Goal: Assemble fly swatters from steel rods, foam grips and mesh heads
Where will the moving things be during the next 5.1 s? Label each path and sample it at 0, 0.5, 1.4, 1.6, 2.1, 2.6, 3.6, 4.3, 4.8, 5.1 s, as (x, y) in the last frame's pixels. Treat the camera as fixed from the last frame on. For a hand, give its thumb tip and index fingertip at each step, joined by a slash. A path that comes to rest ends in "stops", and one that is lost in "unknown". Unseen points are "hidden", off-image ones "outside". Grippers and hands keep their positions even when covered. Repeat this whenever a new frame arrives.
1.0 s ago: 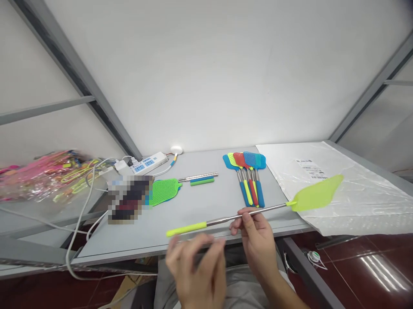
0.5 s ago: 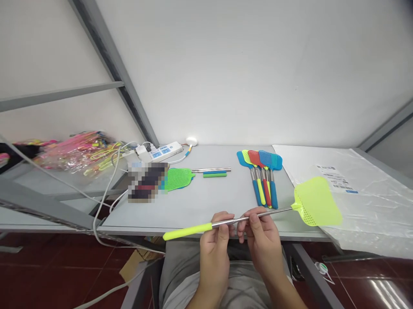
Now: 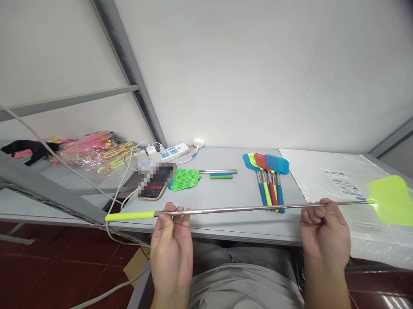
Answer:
neon yellow telescopic fly swatter: (261, 208) (295, 218) (261, 215) (245, 211) (244, 214) (296, 213) (301, 214) (249, 214) (268, 217) (240, 208)
left hand: (165, 211)/(172, 207) (211, 216)/(219, 213) (144, 213)/(153, 212) (126, 213)/(136, 213) (189, 214)/(197, 212) (149, 207)/(160, 204) (190, 212)/(197, 209) (153, 212)/(164, 208) (192, 211)/(200, 208) (179, 210)/(184, 211)
right hand: (326, 200)/(321, 201) (268, 211)/(260, 215) (302, 208)/(291, 211) (301, 205)/(291, 205) (296, 208)/(286, 210) (360, 207)/(354, 212) (278, 212)/(272, 213) (318, 209)/(306, 200) (304, 213)/(283, 200) (289, 195)/(278, 187)

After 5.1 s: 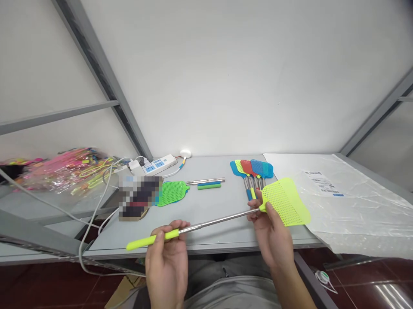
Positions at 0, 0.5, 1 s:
neon yellow telescopic fly swatter: (226, 219) (243, 215) (250, 214)
left hand: (163, 228)/(169, 229) (153, 224)/(161, 225) (198, 231)/(203, 224)
right hand: (271, 201)/(262, 193) (282, 198)/(275, 190) (260, 205)/(245, 201)

